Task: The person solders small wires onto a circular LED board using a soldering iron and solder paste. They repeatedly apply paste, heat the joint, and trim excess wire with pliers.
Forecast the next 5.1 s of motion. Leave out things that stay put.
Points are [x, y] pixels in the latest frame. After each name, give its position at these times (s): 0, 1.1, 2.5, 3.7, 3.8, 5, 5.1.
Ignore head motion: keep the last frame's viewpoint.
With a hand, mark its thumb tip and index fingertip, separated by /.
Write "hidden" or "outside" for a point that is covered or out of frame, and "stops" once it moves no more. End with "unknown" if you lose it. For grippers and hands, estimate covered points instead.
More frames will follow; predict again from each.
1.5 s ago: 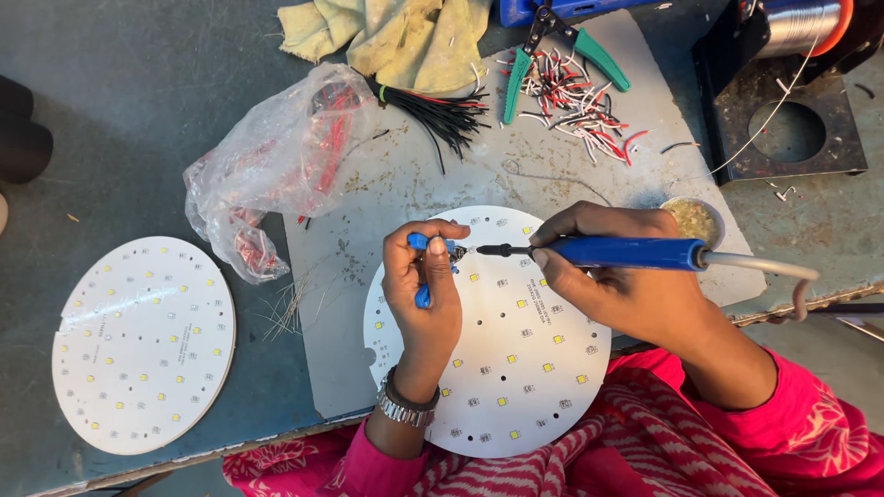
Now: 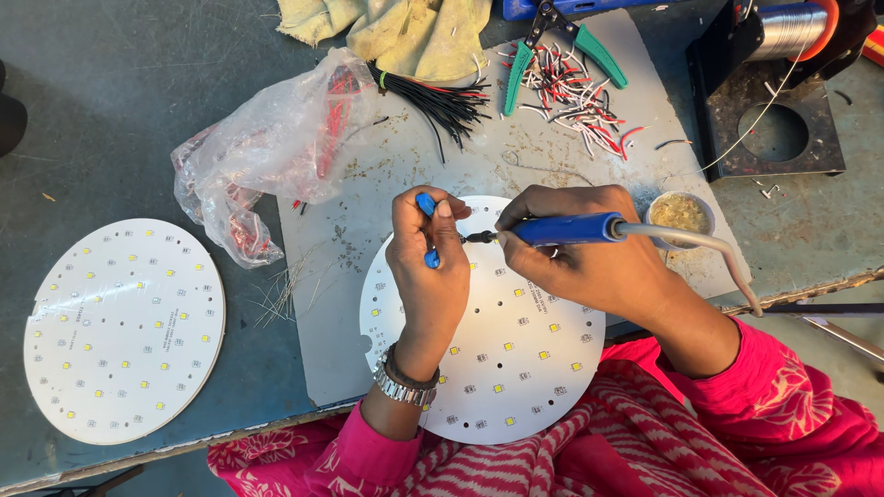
blue soldering iron: [552, 231] [591, 224] hidden outside stops
blue-handled cutting pliers: [434, 229] [433, 224] [448, 310] [556, 216] [555, 219] [522, 236] [522, 236]
left hand: [447, 204]/[446, 201] [446, 201]/[444, 200] [462, 310]/[501, 243] [469, 269]/[467, 258] stops
right hand: [505, 240]/[517, 229] [536, 229]/[541, 219] [640, 285]/[572, 238] [691, 255]/[582, 153] [701, 274]/[579, 164] [618, 281]/[547, 215] [611, 280]/[550, 213]

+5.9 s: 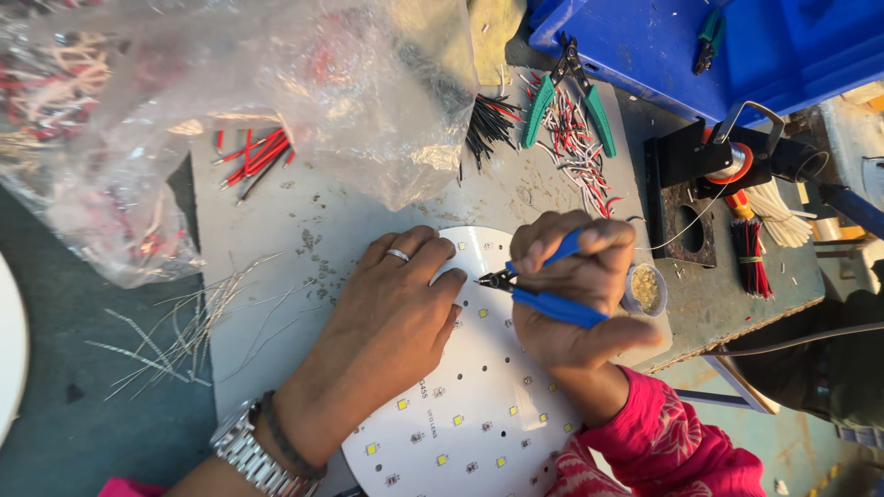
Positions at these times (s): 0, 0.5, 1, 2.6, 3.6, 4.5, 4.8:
blue-handled cutting pliers: [544, 280] [639, 310] [671, 366] [445, 166] [474, 165] stops
short thin solder wire piece: hidden hidden hidden [206, 320] [450, 453] [423, 399] [416, 386]
left hand: [451, 314]/[451, 293] [450, 293]/[456, 274] [415, 255]/[406, 256] [224, 335]/[214, 334] [449, 487]/[434, 461] [394, 446]/[390, 450] [385, 408]/[376, 413]
right hand: [663, 347]/[583, 255] [785, 372]/[704, 304] [773, 414]/[722, 351] [405, 206]/[398, 94] [467, 456]/[467, 443] [592, 322]/[690, 269] [557, 306]/[642, 249]

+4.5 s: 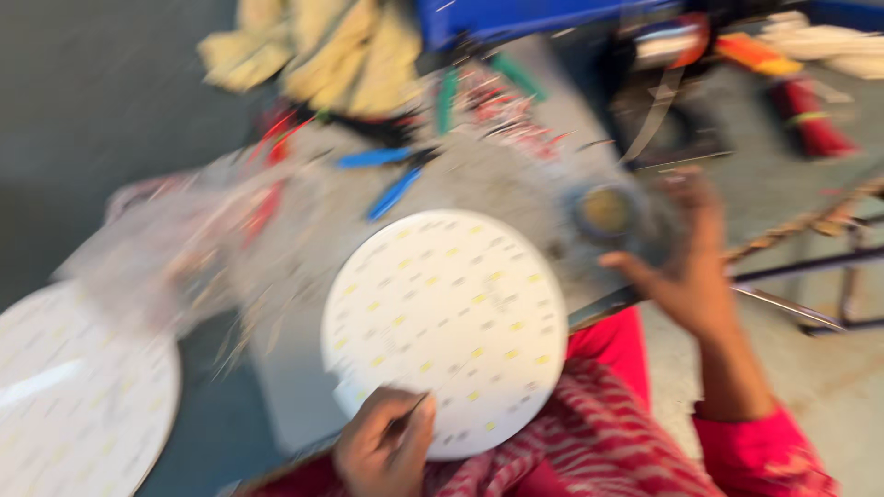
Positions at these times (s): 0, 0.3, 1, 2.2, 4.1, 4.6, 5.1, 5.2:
small tub of solder paste: [605, 213] [605, 213] [560, 300] [535, 309] [592, 225] stops
short thin solder wire piece: [455, 367] [456, 358] [533, 311] [541, 328] [327, 388] [414, 391] [435, 385] [430, 376]
left hand: [426, 404]/[423, 407] [429, 379]/[425, 385] [530, 329]/[527, 332] [540, 356]/[537, 337] [321, 396]/[312, 395] [394, 413]/[390, 405] [414, 402]/[410, 384] [391, 395]/[386, 384]
right hand: [607, 260]/[691, 168] [572, 256]/[640, 167] [537, 337]/[634, 279] [521, 346]/[616, 286] [779, 86]/[779, 93] unknown

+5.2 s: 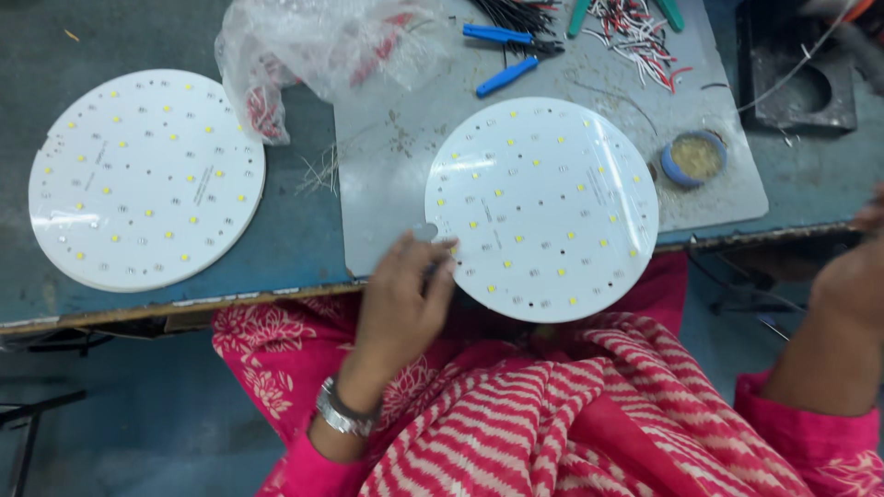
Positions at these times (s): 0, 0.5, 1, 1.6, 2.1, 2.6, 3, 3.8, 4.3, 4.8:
blue soldering iron: hidden [716, 293] [662, 260] [696, 261] [808, 249] [780, 242] [730, 204] [654, 171] [644, 168] [642, 170]
short thin solder wire piece: [484, 262] [472, 214] [471, 207] [463, 196] [456, 187] [484, 190] [490, 192] stops
left hand: [448, 262]/[445, 253] [450, 225]/[445, 204] [457, 244]/[457, 221] [403, 237]/[400, 237] [437, 205]/[430, 205] [469, 207]/[463, 205] [473, 207]/[466, 205] [479, 206]/[475, 202] stops
right hand: [876, 190]/[872, 181] [679, 284]/[704, 259] [630, 264]/[648, 235] [667, 269]/[691, 227] [826, 297]/[821, 246] [773, 223]/[762, 231] [680, 186]/[680, 185] [603, 169]/[606, 165] [590, 168]/[597, 162] [587, 167]/[594, 162]

